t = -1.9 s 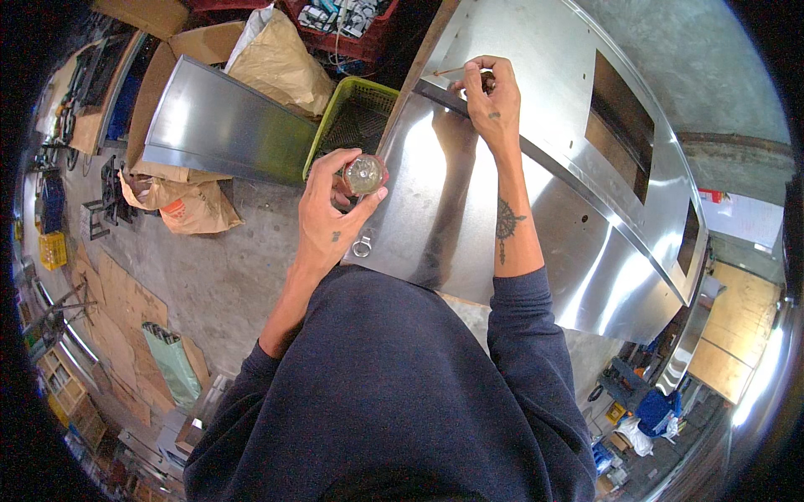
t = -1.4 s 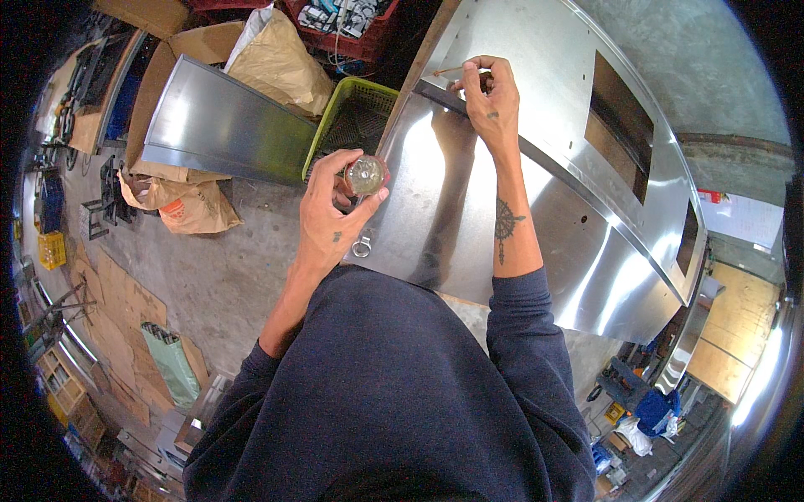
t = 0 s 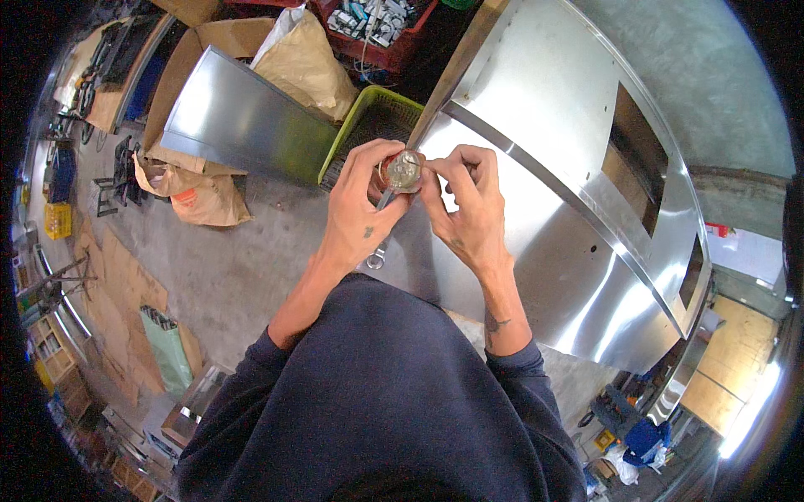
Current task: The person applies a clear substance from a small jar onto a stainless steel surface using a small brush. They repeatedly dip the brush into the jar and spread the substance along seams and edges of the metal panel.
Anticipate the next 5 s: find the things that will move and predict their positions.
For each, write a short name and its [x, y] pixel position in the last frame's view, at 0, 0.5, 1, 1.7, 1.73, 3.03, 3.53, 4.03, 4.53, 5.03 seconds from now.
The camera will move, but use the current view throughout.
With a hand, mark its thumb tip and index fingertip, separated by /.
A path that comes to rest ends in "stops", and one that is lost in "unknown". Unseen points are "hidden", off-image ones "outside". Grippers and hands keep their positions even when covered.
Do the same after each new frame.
small glass jar: [402, 172] [401, 167] [385, 182] [389, 190] [389, 189] [405, 160] [416, 165] [417, 166] [404, 163] [387, 173]
small thin brush: [422, 164] [487, 123] [488, 93] [477, 106] [477, 105] [488, 126] [439, 161] [450, 169] [499, 79] [486, 77]
left hand: [405, 195]/[398, 145] [411, 188]/[393, 140] [400, 201]/[378, 157] [399, 213]/[383, 164] [399, 214]/[384, 165] [418, 180]/[397, 133] [418, 191]/[412, 137] [423, 189]/[410, 138] [419, 184]/[396, 139] [405, 192]/[375, 148]
right hand: [422, 180]/[429, 164] [491, 125]/[497, 124] [496, 91]/[501, 90] [483, 110]/[492, 101] [483, 111]/[491, 102] [499, 129]/[505, 123] [443, 181]/[449, 160] [453, 182]/[462, 165] [512, 73]/[512, 77] [498, 69]/[500, 73]

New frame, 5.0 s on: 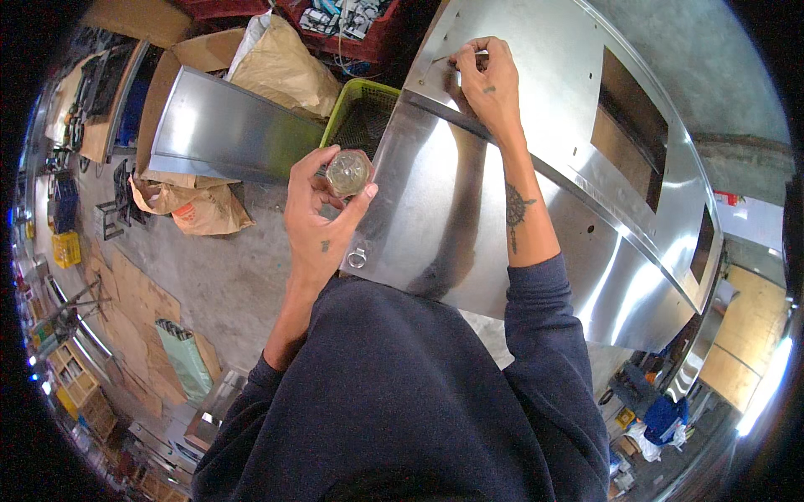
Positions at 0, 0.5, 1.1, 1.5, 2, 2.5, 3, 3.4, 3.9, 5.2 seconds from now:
small glass jar: [348, 173] [344, 178] [346, 177] [347, 177] [348, 178] [349, 178] [352, 179] [351, 177] [377, 172] [353, 183]
small thin brush: [450, 56] [448, 56] [448, 56] [448, 56] [449, 55] [447, 57] [448, 56] [475, 56] [406, 178] [468, 34]
left hand: [370, 190]/[334, 150] [365, 194]/[327, 151] [367, 194]/[330, 151] [368, 194]/[331, 151] [368, 195]/[331, 152] [367, 196]/[331, 152] [373, 196]/[338, 154] [373, 194]/[338, 153] [390, 196]/[368, 149] [374, 199]/[339, 159]
right hand: [461, 47]/[466, 50] [459, 45]/[464, 48] [457, 47]/[461, 47] [459, 47]/[462, 47] [459, 44]/[464, 47] [458, 45]/[463, 47] [455, 45]/[461, 47] [487, 51]/[492, 54] [417, 185]/[422, 173] [481, 27]/[482, 32]

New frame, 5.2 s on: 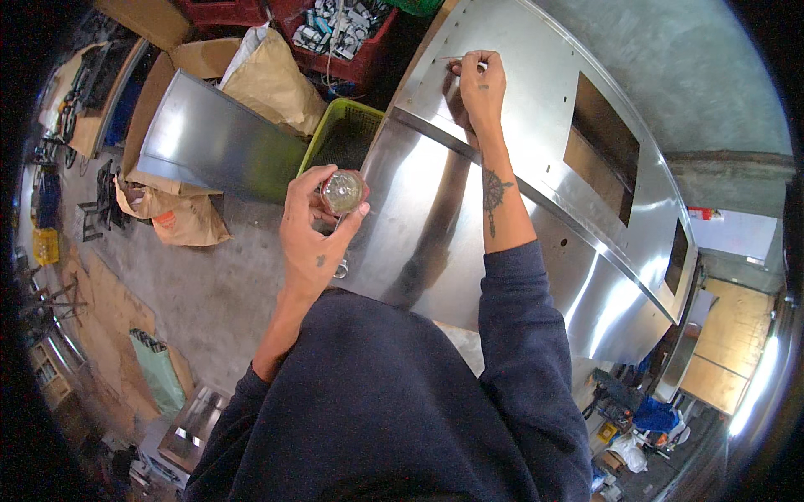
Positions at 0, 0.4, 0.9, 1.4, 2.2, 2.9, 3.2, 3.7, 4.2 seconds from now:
small glass jar: [342, 192] [342, 191] [346, 191] [346, 192] [347, 193] [346, 193] [346, 191] [357, 176] [354, 180]
small thin brush: [454, 59] [449, 59] [448, 60] [448, 60] [448, 60] [448, 60] [449, 60] [423, 150] [372, 175]
right hand: [466, 53]/[467, 58] [462, 53]/[464, 57] [460, 52]/[463, 56] [457, 54]/[461, 57] [457, 54]/[460, 56] [457, 54]/[460, 58] [461, 52]/[464, 56] [431, 149]/[437, 143] [377, 188]/[378, 173]

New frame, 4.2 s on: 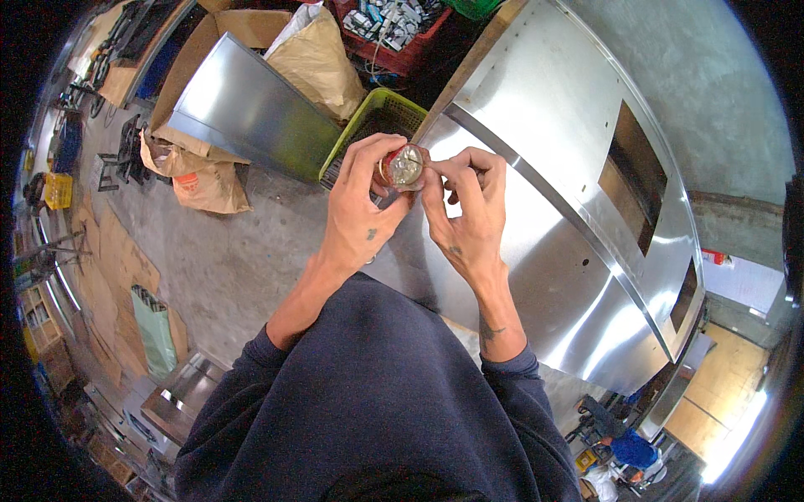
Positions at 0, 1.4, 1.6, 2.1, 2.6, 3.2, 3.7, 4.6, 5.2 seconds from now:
small glass jar: [403, 167] [385, 173] [384, 173] [386, 174] [387, 175] [387, 175] [386, 177] [403, 157] [412, 157]
small thin brush: [423, 164] [513, 52] [513, 51] [513, 51] [513, 51] [514, 51] [514, 50] [514, 124] [441, 150]
left hand: [406, 189]/[400, 139] [400, 193]/[378, 149] [399, 195]/[376, 150] [400, 195]/[378, 151] [400, 196]/[379, 151] [400, 196]/[379, 151] [400, 197]/[380, 153] [416, 178]/[398, 130] [417, 181]/[407, 127]
right hand: [426, 178]/[431, 164] [525, 47]/[525, 53] [523, 47]/[525, 54] [522, 48]/[528, 51] [521, 48]/[526, 52] [521, 48]/[526, 52] [521, 48]/[526, 52] [524, 117]/[527, 117] [447, 160]/[456, 149]

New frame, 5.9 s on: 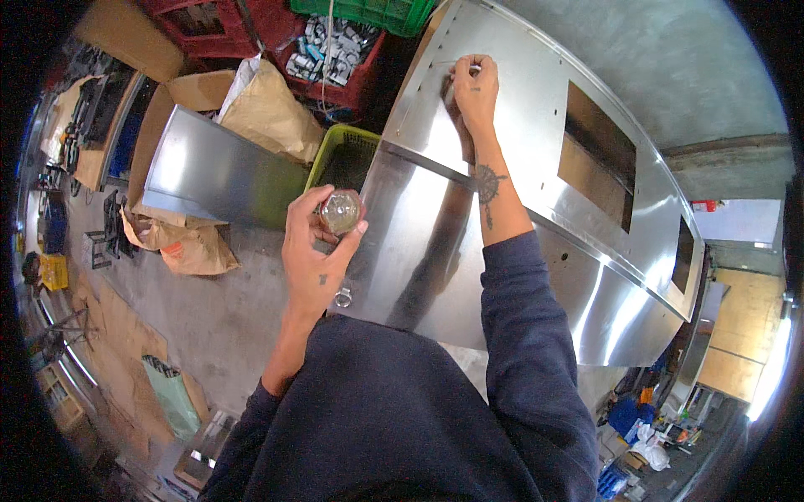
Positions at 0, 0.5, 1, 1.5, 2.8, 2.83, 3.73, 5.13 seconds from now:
small thin brush: [450, 63] [446, 64] [446, 66] [444, 65] [394, 182] [412, 168] [451, 48] [452, 48]
left hand: [359, 228]/[328, 190] [359, 230]/[330, 192] [362, 232]/[334, 193] [364, 231]/[335, 192] [372, 221]/[345, 178] [370, 220]/[342, 178] [355, 224]/[325, 187] [359, 224]/[330, 187]
right hand: [460, 58]/[463, 63] [452, 59]/[459, 59] [453, 58]/[458, 59] [453, 57]/[458, 60] [405, 183]/[417, 174] [420, 162]/[430, 155] [460, 42]/[466, 45] [459, 43]/[467, 44]

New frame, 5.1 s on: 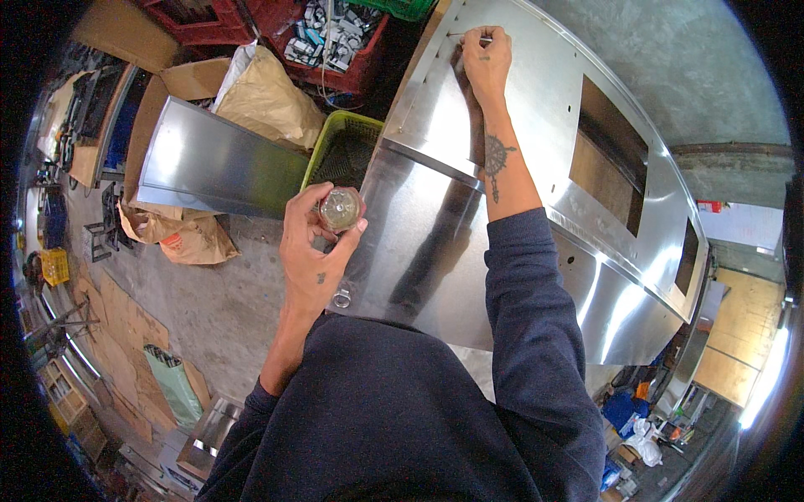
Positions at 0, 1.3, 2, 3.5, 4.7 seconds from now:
small glass jar: [339, 208] [348, 194] [353, 189] [330, 209] [335, 205]
small thin brush: [460, 35] [472, 91] [374, 184] [461, 34] [484, 38]
left hand: [358, 226]/[327, 187] [365, 212]/[334, 170] [367, 211]/[340, 163] [346, 223]/[312, 185] [352, 221]/[321, 184]
right hand: [467, 30]/[476, 32] [492, 95]/[491, 93] [387, 195]/[389, 179] [467, 29]/[471, 27] [491, 33]/[491, 36]

